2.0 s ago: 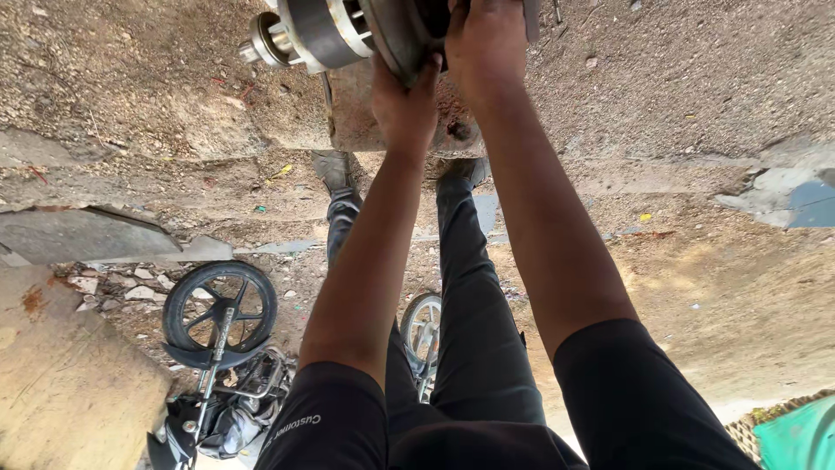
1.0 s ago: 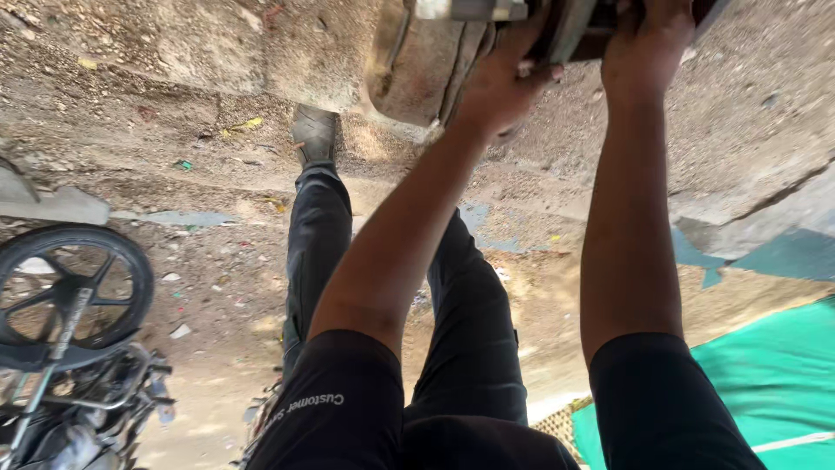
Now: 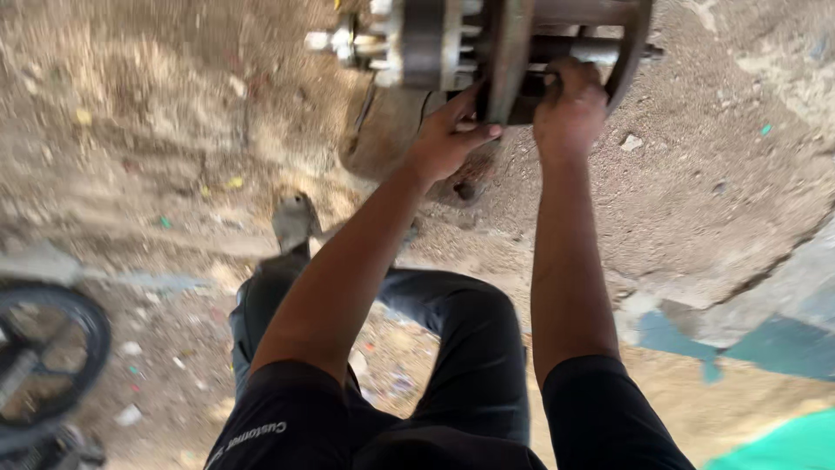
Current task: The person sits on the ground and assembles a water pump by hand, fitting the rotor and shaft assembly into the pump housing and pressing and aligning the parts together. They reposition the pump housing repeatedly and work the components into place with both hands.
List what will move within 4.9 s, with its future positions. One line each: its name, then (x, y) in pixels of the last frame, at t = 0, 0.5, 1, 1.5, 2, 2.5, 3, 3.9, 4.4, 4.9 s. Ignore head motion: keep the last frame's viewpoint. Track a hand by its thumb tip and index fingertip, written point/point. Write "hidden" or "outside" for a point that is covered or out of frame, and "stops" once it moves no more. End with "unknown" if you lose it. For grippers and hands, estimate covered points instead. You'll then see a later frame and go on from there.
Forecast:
pump housing with rotor and shaft assembly: (502, 50) (495, 46) (494, 45) (489, 39) (479, 35) (490, 40) (513, 43) (523, 39) stops
left hand: (501, 126)/(482, 71) (481, 109)/(477, 67) (472, 104)/(466, 61) (459, 103)/(454, 65) (454, 108)/(450, 75) (483, 108)/(474, 60) (516, 119)/(503, 56) stops
right hand: (556, 76)/(550, 67) (547, 64)/(544, 46) (543, 58)/(543, 48) (536, 58)/(537, 46) (526, 64)/(527, 55) (522, 55)/(525, 49) (555, 58)/(555, 39) (552, 56)/(556, 32) (560, 54)/(562, 31) (556, 59)/(550, 32)

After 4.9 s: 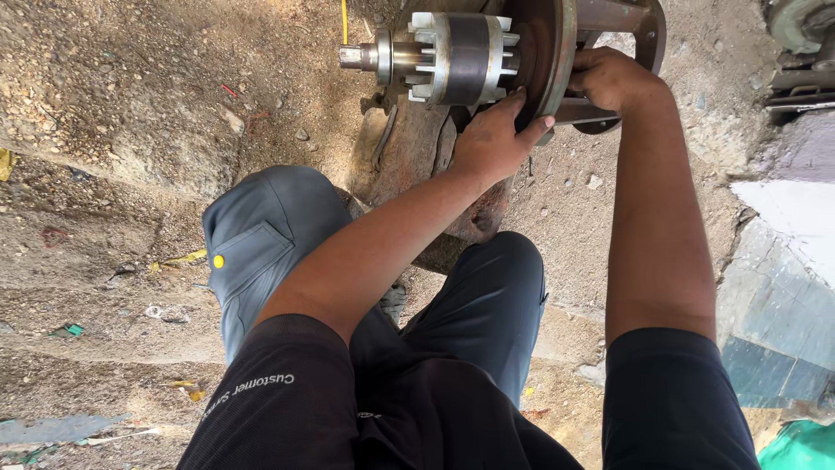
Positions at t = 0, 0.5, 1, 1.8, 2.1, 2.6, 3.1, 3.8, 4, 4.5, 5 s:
left hand: (565, 107)/(527, 73) (559, 109)/(530, 83) (557, 105)/(524, 65) (558, 109)/(527, 69) (557, 113)/(529, 71) (562, 104)/(533, 61) (567, 104)/(541, 59) (550, 106)/(529, 73) (548, 107)/(527, 75) (555, 104)/(530, 68) (562, 105)/(536, 61)
right hand: (559, 84)/(546, 65) (557, 80)/(555, 56) (555, 79)/(552, 67) (554, 78)/(547, 61) (557, 78)/(551, 64) (558, 72)/(553, 57) (547, 69)/(548, 54) (557, 60)/(549, 54) (562, 56)/(557, 48) (554, 62)/(553, 44) (552, 67)/(545, 49)

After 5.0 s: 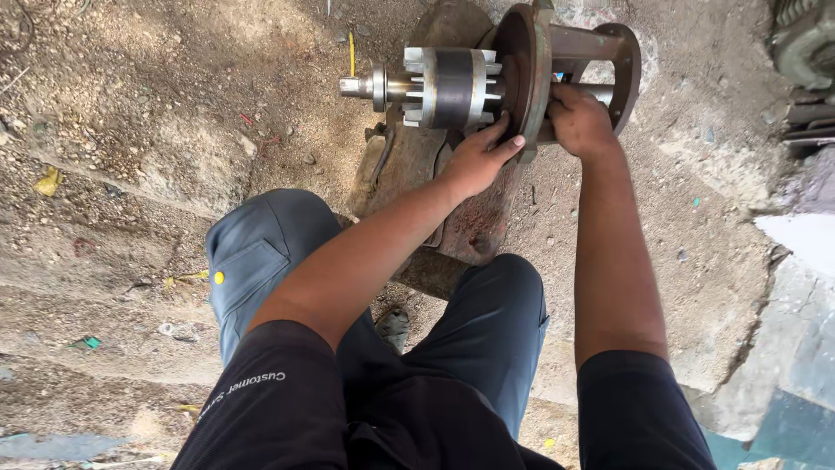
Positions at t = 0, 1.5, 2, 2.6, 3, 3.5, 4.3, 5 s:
right hand: (539, 94)/(532, 79) (552, 99)/(542, 83) (551, 92)/(543, 77) (550, 95)/(544, 87) (556, 101)/(551, 81) (553, 99)/(550, 85) (554, 98)/(545, 77) (557, 95)/(556, 81)

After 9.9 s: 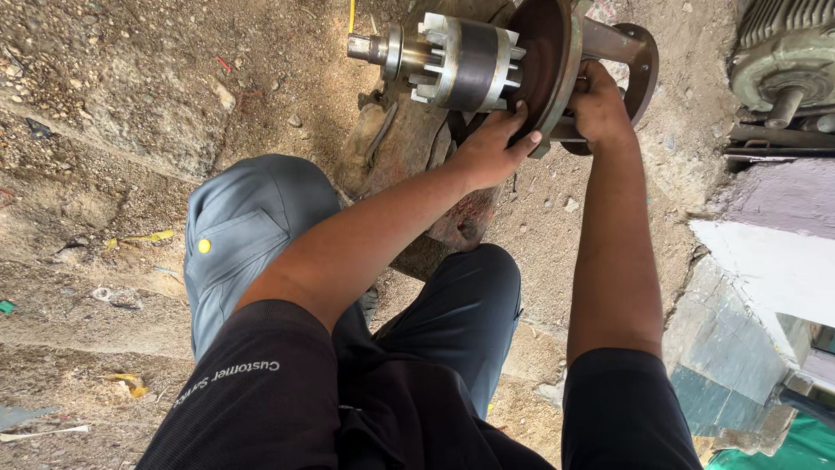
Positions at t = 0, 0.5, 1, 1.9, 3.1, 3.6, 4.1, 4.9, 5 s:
pump housing with rotor and shaft assembly: (544, 76) (548, 74) (543, 76) (545, 77) (540, 77) (519, 72) (519, 71) (541, 78) (592, 107)
left hand: (552, 128)/(532, 87) (550, 127)/(532, 94) (563, 121)/(539, 80) (561, 121)/(539, 83) (513, 114)/(486, 31) (498, 104)/(486, 24) (499, 107)/(487, 27) (575, 18)/outside (571, 21)/outside
right hand: (559, 87)/(558, 66) (553, 87)/(552, 64) (561, 80)/(557, 57) (551, 80)/(543, 66) (604, 120)/(616, 111) (522, 180)/(529, 177) (541, 176)/(544, 173) unknown

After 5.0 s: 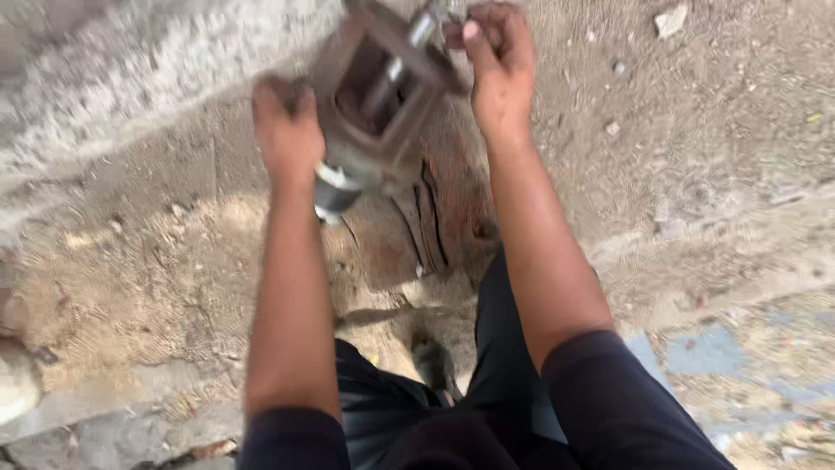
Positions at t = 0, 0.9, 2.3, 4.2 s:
pump housing with rotor and shaft assembly: (372, 98) (397, 139) (399, 164) (333, 162)
left hand: (309, 72)/(275, 53) (343, 153)/(310, 140) (363, 193)/(330, 165) (286, 141)/(291, 135)
right hand: outside (469, 94)/(464, 99) (393, 130)/(391, 107) unknown

